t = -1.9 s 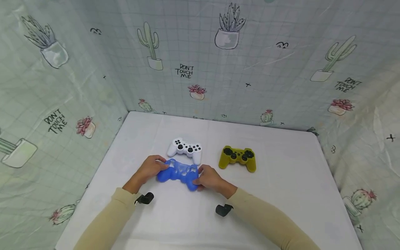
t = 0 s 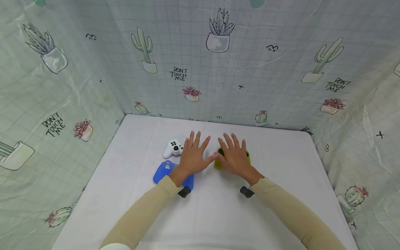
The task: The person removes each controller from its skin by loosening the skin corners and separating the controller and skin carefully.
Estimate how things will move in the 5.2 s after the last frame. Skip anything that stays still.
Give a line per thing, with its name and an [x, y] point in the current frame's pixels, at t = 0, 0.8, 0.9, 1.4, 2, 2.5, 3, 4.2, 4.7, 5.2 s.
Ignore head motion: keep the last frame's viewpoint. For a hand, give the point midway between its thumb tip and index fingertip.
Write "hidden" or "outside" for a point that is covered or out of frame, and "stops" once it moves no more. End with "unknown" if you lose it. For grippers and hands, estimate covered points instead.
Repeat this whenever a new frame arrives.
black controller in yellow skin: [232, 157] [232, 157] [232, 157] [233, 156] [233, 156] [233, 156] [233, 156] [232, 149] stops
left hand: [212, 146] [227, 152] [227, 153] [226, 155] [224, 153] [224, 153] [223, 153] [221, 147] stops
right hand: [216, 147] [236, 149] [237, 149] [240, 153] [241, 156] [241, 155] [242, 155] [241, 149] stops

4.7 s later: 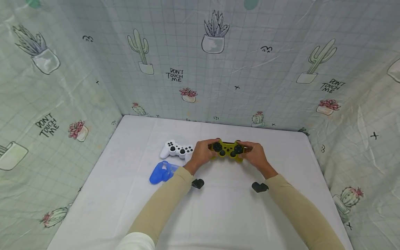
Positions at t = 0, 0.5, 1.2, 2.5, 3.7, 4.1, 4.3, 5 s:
black controller in yellow skin: [227, 149] [226, 149] [226, 149] [227, 150] [226, 157] stops
left hand: [217, 147] [215, 147] [215, 150] [216, 142] [217, 159] stops
right hand: [237, 150] [237, 150] [237, 151] [236, 146] [236, 159] stops

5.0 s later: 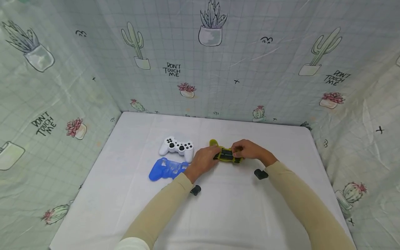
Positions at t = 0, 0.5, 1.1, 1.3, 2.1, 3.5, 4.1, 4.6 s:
right hand: [233, 155] [234, 154] [238, 158] [238, 158] [234, 158] [243, 163] [241, 161] [237, 157]

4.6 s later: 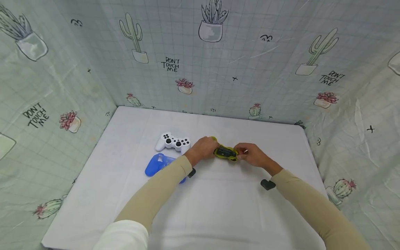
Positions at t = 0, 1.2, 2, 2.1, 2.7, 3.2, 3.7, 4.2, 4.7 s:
right hand: [234, 154] [237, 156] [242, 158] [242, 157] [232, 154] stops

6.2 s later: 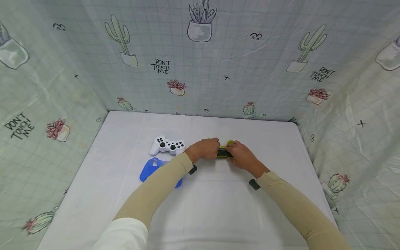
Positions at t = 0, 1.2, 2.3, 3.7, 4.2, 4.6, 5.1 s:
left hand: [215, 152] [204, 149] [215, 153] [198, 148] [199, 147] [201, 147] [207, 150]

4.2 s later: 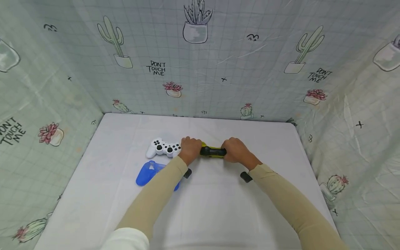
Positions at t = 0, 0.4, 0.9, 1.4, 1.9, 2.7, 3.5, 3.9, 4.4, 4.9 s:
left hand: [196, 149] [198, 149] [205, 152] [206, 148] [205, 147] [206, 147] [204, 152] stops
right hand: [224, 154] [223, 155] [224, 152] [226, 150] [226, 147] [226, 148] [227, 145] [227, 150] stops

